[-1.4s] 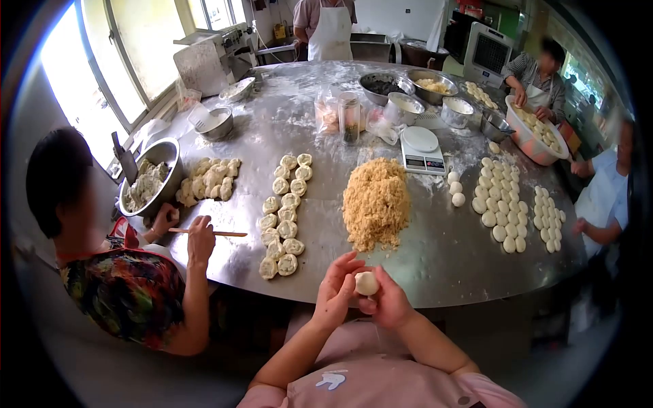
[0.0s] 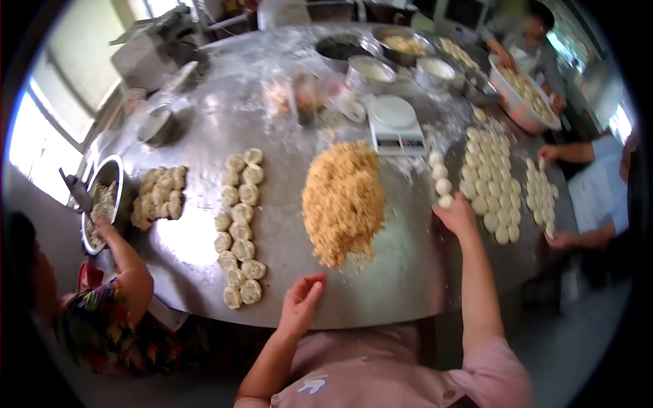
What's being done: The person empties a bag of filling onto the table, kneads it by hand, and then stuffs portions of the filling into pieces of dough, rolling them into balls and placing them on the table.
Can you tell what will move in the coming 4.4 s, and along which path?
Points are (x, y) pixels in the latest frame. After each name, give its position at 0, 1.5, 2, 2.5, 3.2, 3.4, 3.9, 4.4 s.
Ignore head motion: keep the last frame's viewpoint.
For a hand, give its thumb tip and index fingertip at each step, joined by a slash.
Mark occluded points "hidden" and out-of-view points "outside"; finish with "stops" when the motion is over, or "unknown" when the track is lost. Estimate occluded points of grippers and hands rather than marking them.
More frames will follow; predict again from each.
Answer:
left hand: (319, 283)/(323, 277) (310, 295)/(313, 287) (226, 303)/(244, 297) outside outside outside (188, 318)/(194, 318) (245, 296)/(218, 289)
right hand: (435, 208)/(453, 202) (437, 206)/(450, 201) (464, 197)/(469, 182) unknown

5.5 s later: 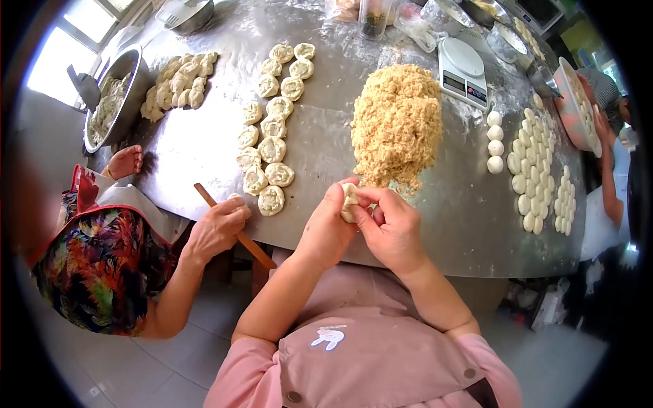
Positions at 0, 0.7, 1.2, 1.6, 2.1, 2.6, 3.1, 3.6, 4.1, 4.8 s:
stuffed dough piece: (349, 202) (357, 211) (358, 209) (366, 199) (368, 194) (361, 191) (367, 192) (366, 191) (375, 183) (378, 190)
pinch of golden filling: hidden hidden hidden (392, 181) (375, 189) (366, 189) hidden hidden hidden hidden
left hand: (329, 182)/(357, 181) (358, 204)/(363, 191) (366, 207)/(365, 191) (363, 187)/(373, 179) (359, 180)/(373, 173) (358, 182)/(363, 170) (366, 191)/(381, 176) (376, 189)/(385, 174) (368, 180)/(379, 166) (390, 239)/(387, 161)
right hand: (357, 205)/(362, 191) (404, 184)/(403, 177) (402, 186)/(404, 176) (398, 185)/(400, 177) (379, 196)/(378, 181) (399, 182)/(399, 175) (356, 220)/(370, 172) (378, 183)/(374, 175) (389, 184)/(379, 140) (357, 184)/(385, 133)

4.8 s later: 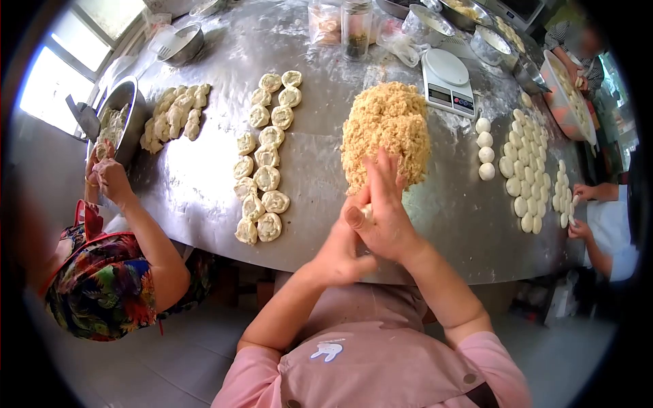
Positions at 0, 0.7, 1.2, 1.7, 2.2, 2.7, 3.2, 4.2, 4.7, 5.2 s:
stuffed dough piece: (365, 212) (361, 214) (360, 225) (332, 234) (323, 219) (342, 217) (357, 242) (356, 214) (405, 228) (575, 222)
left hand: (380, 257)/(372, 183) (364, 228)/(366, 207) (369, 235)/(363, 236) (299, 185)/(318, 222) (322, 196)/(350, 216) (364, 207)/(358, 213) (370, 246)/(366, 243) (307, 199)/(350, 201) (379, 210)/(402, 199) (390, 220)/(398, 203)
right hand: (344, 208)/(368, 157) (350, 221)/(356, 183) (365, 212)/(369, 205) (385, 207)/(378, 200) (342, 224)/(341, 209) (367, 216)/(372, 205) (366, 234)/(368, 229) (357, 229)/(361, 208) (409, 232)/(399, 214) (582, 221)/(572, 220)

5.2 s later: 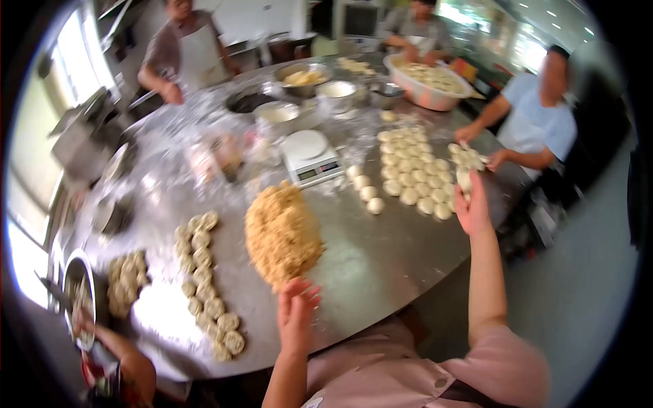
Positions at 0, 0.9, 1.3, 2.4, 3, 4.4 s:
stuffed dough piece: (464, 181) (381, 214) stops
stuffed dough piece: (221, 351) (221, 351) (221, 351) (220, 360) (272, 333) (284, 313)
left hand: (294, 295)/(297, 280) (292, 313)/(296, 307) (258, 337)/(253, 331) (227, 353)/(217, 350) (270, 327)/(269, 320) (283, 309)/(282, 301)
right hand: (472, 173)/(463, 180) (370, 219)/(389, 211) (384, 239)/(395, 232) (358, 269)/(359, 266) (348, 272)/(348, 269) (391, 248)/(394, 235)

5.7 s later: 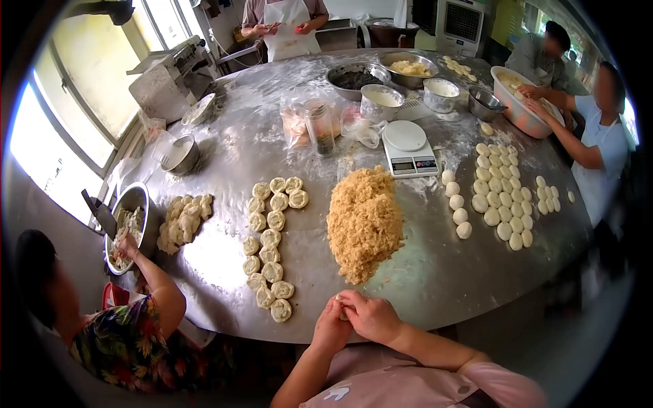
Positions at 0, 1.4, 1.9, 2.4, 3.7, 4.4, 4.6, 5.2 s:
stuffed dough piece: (343, 311) (342, 304) (344, 287) (345, 281) (351, 291) (361, 278) (353, 287) (361, 291)
pinch of golden filling: hidden (376, 267) (365, 263) (352, 275) hidden (361, 278) hidden hidden
left hand: (334, 299)/(348, 292) (342, 302)/(345, 293) (333, 280)/(342, 272) (342, 277)/(344, 266) (357, 291)/(358, 274) (353, 284)/(353, 266) (352, 286)/(357, 275) (364, 313)/(360, 270)
right hand: (346, 307)/(344, 296) (376, 268)/(376, 260) (362, 267)/(363, 257) (365, 270)/(360, 263) (345, 303)/(349, 281) (371, 255)/(358, 252) (354, 289)/(349, 257) (347, 290)/(365, 250)

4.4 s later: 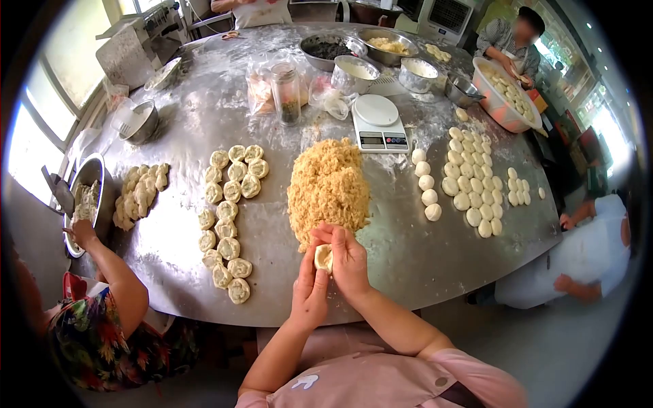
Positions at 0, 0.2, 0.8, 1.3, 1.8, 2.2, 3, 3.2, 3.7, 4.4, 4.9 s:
stuffed dough piece: (324, 258) (316, 268) (325, 272) (323, 273) (321, 274) (313, 278) (293, 279) (297, 267) (300, 276) (438, 163) (432, 161)
left hand: (316, 265)/(316, 244) (315, 267)/(320, 254) (330, 299)/(323, 249) (346, 314)/(343, 270) (331, 285)/(330, 265) (321, 278)/(315, 269) (250, 254)/(282, 268) (239, 262)/(281, 236) (300, 270)/(324, 267) (301, 286)/(304, 274) (287, 298)/(294, 285)
right hand: (336, 233)/(321, 229) (319, 271)/(312, 235) (309, 271)/(329, 227) (298, 265)/(314, 228) (313, 266)/(305, 243) (307, 282)/(308, 271) (311, 271)/(310, 257) (301, 271)/(300, 258) (314, 273)/(297, 267) (438, 153)/(443, 162) (449, 138)/(451, 148)

